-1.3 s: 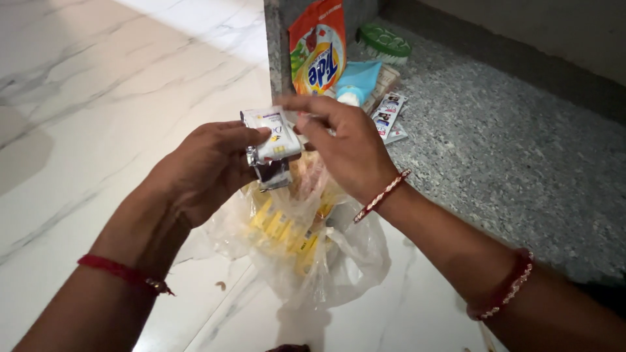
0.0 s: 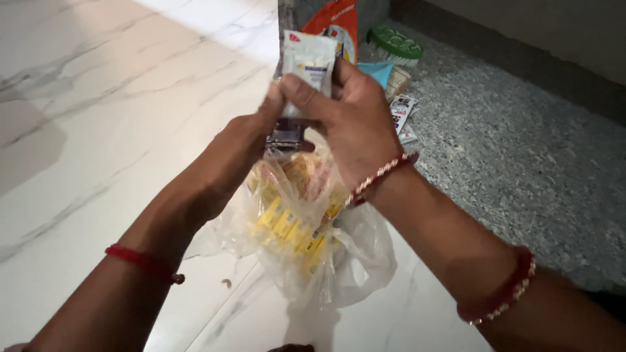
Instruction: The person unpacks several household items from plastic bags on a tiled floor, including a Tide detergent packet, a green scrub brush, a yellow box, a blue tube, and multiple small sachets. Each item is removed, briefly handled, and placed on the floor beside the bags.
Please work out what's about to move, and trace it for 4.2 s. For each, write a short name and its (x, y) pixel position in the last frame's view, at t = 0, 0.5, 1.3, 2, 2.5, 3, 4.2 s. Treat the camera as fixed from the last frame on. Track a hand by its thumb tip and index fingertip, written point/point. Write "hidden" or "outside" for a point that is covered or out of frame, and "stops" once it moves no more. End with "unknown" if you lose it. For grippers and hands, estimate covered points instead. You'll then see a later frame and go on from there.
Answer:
bunch of white Dove and dark purple sachets: (301, 90) (297, 141) (286, 148) (291, 109) (296, 120) (300, 126) (295, 139)
left hand: (273, 84)/(312, 124) (283, 70)/(323, 120) (273, 116)/(283, 121) (246, 60)/(303, 105) (253, 51)/(320, 105) (291, 123)/(298, 103) (281, 143)/(276, 90)
right hand: (293, 84)/(293, 72) (295, 139)/(300, 94) (321, 71)/(295, 77) (287, 113)/(288, 102) (289, 125)/(294, 77) (302, 108)/(288, 114) (289, 137)/(287, 104)

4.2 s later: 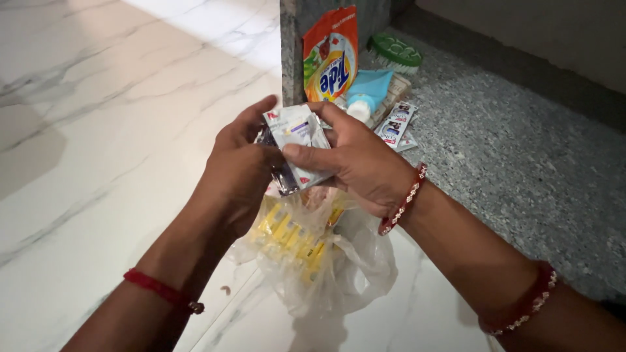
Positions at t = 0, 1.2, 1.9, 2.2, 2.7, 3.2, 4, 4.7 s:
bunch of white Dove and dark purple sachets: (296, 149) (291, 191) (307, 189) (313, 187) (298, 200) (307, 188) (308, 195) (314, 142)
left hand: (283, 152)/(279, 101) (249, 91)/(313, 125) (311, 168)/(325, 170) (312, 171)/(318, 184) (278, 130)/(318, 151) (301, 169)/(294, 150) (288, 140)/(316, 159) (320, 171)/(322, 131)
right hand: (290, 147)/(289, 115) (291, 120)/(272, 126) (297, 125)/(287, 130) (307, 157)/(305, 127) (317, 179)/(289, 147) (311, 157)/(301, 146) (336, 182)/(300, 164) (312, 159)/(327, 102)

